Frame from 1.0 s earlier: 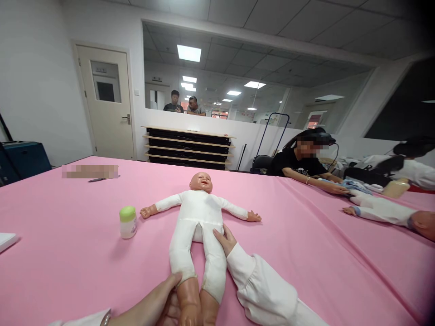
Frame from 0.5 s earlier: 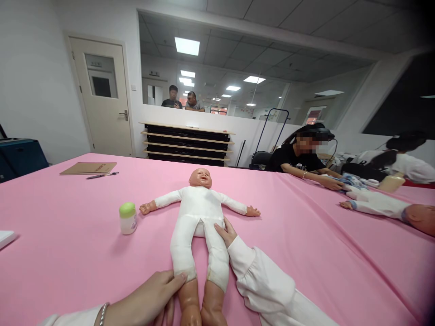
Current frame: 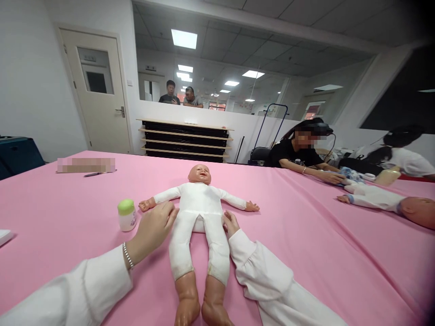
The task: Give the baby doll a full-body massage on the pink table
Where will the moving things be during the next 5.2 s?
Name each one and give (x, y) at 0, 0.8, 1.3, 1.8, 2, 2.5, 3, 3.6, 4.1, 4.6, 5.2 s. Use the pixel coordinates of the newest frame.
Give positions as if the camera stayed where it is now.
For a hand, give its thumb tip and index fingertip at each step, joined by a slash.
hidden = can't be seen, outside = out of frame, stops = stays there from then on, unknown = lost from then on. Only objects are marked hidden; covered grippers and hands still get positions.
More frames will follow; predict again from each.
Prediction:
left hand: (177, 212)/(172, 223) (178, 222)/(180, 224) (176, 223)/(179, 223) (178, 220)/(180, 223) (179, 219)/(180, 223) (184, 185)/(186, 188) (200, 162)/(194, 159) (201, 169)/(199, 163) stops

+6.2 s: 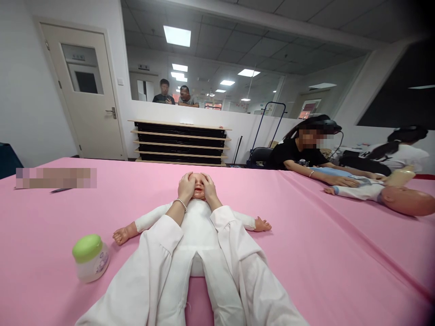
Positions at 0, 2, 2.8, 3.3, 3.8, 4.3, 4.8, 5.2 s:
left hand: (193, 176)/(193, 172) (193, 178)/(189, 174) (198, 193)/(189, 178) unknown
right hand: (201, 176)/(200, 174) (205, 178)/(202, 175) (202, 189)/(205, 180) (202, 190)/(204, 181) (200, 193)/(205, 182) (205, 188)/(205, 181) (200, 193)/(205, 181) (206, 188)/(205, 182)

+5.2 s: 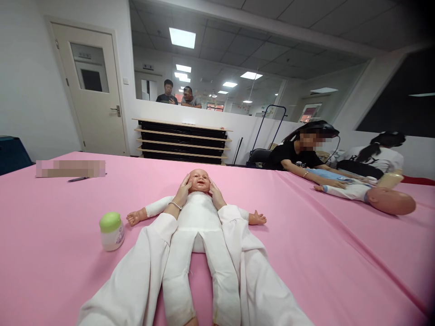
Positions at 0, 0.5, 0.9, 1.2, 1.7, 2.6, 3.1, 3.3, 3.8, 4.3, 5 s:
small white jar with green lid: (111, 231) (111, 231) (111, 231) (111, 231) (111, 231) (111, 231) (111, 231) (111, 231) (111, 231) (115, 229) (134, 244)
left hand: (193, 180)/(191, 173) (202, 188)/(190, 173) (198, 185)/(190, 173) (196, 183)/(190, 173) (190, 181)/(190, 173) (189, 181)/(191, 174) (191, 177)/(191, 175) (192, 178)/(193, 176) (151, 248)/(167, 234) (113, 220)/(110, 207) (128, 243)/(150, 239)
right hand: (207, 181)/(206, 176) (200, 187)/(207, 176) (203, 185)/(207, 176) (207, 183)/(207, 177) (208, 183)/(207, 179) (209, 182)/(207, 181) (209, 181)/(208, 181) (210, 180)/(209, 180) (201, 230)/(194, 218) (148, 209)/(138, 224) (145, 216)/(135, 237)

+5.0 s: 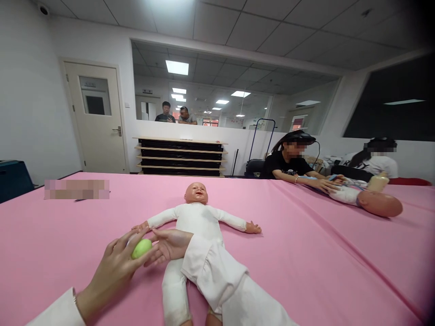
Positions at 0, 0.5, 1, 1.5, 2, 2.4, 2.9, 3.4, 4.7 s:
small white jar with green lid: (139, 254) (127, 248) stops
left hand: (135, 251)/(154, 247) (137, 247)/(129, 225) (150, 255)/(162, 239) (220, 290)/(233, 249) (214, 309)/(230, 292) (202, 279)/(218, 279) (196, 265)/(210, 264) (192, 244)/(200, 238) (200, 221)/(205, 213)
right hand: (149, 227)/(141, 246) (148, 231)/(141, 236) (154, 220)/(134, 241) (194, 196)/(168, 200) (219, 212)/(200, 211) (197, 244)/(186, 245) (198, 240)/(187, 240) (197, 239)/(193, 224) (195, 224)/(191, 213)

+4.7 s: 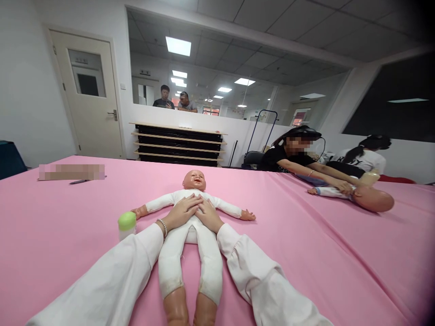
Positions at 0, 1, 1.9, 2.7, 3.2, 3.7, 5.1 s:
left hand: (198, 207)/(204, 200) (202, 215)/(211, 212) (184, 203)/(187, 195) stops
right hand: (193, 210)/(189, 200) (211, 207)/(208, 199) (191, 215)/(183, 211) (213, 199)/(205, 200) (198, 207)/(193, 201) (210, 203)/(204, 201) (197, 208)/(196, 201)

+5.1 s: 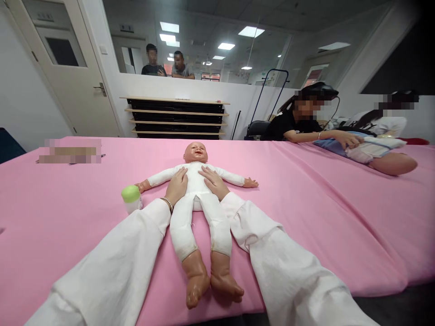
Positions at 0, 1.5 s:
left hand: (186, 175)/(189, 169) (208, 186)/(215, 181)
right hand: (200, 179)/(199, 173) (207, 176)/(209, 170)

